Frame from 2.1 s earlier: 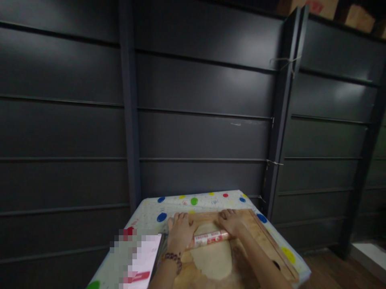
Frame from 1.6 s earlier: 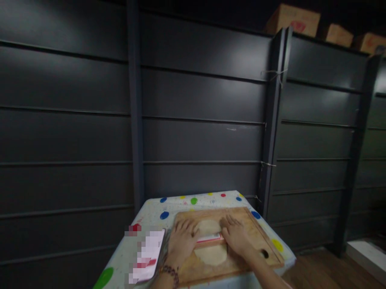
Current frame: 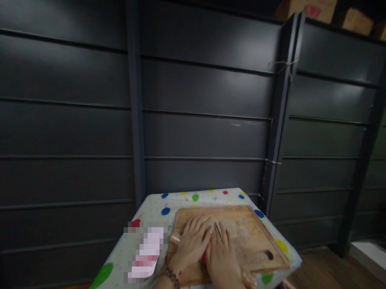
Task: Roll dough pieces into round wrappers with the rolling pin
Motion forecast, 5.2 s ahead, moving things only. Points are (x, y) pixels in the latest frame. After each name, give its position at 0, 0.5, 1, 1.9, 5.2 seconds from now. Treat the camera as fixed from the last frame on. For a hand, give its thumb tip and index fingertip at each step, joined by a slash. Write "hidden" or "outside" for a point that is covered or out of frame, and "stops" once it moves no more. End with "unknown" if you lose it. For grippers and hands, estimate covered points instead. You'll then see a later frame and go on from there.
wooden rolling pin with red and white label: (210, 258) (212, 245) (213, 246) (209, 236) (221, 241)
right hand: (211, 253)/(206, 233) (217, 228)/(216, 216) (213, 225)/(210, 214) (217, 200)/(213, 201) (216, 217)/(208, 213)

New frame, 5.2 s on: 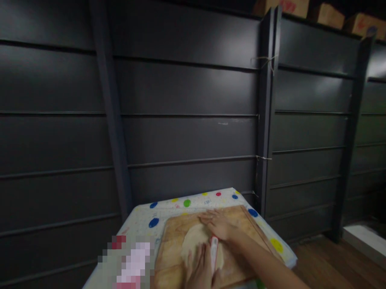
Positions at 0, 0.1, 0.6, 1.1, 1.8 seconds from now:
wooden rolling pin with red and white label: (213, 250) (211, 253) (222, 249) stops
right hand: (207, 225)/(199, 221) (204, 225)/(196, 220) (216, 227)/(206, 219) (216, 228)/(207, 222) (219, 228)/(211, 219)

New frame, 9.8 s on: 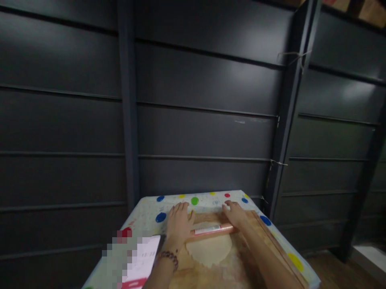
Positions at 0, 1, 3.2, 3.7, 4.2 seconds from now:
wooden rolling pin with red and white label: (209, 231) (210, 234) (210, 239) (209, 236) (208, 233)
left hand: (191, 212)/(188, 205) (192, 223)/(187, 218) unknown
right hand: (223, 207)/(225, 204) (230, 211)/(229, 214) (231, 228)/(224, 227) unknown

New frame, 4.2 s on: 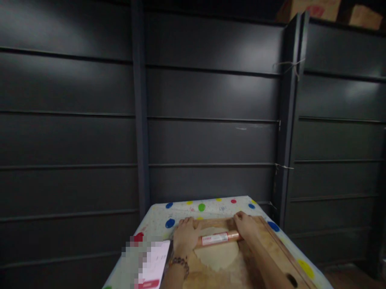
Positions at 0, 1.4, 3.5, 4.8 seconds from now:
left hand: (198, 223)/(194, 223) (197, 219)/(197, 215) (195, 231)/(196, 231) unknown

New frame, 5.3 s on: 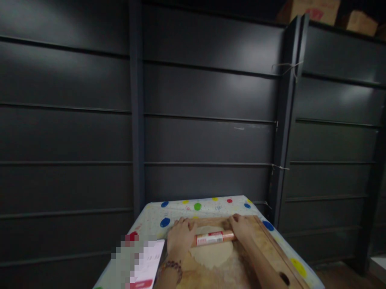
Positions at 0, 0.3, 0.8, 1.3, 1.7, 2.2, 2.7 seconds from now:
right hand: (232, 217)/(231, 222) (232, 217)/(231, 221) (231, 217)/(230, 221) (230, 215)/(231, 219) (230, 213)/(231, 217) (230, 211)/(231, 215) (230, 210)/(231, 213)

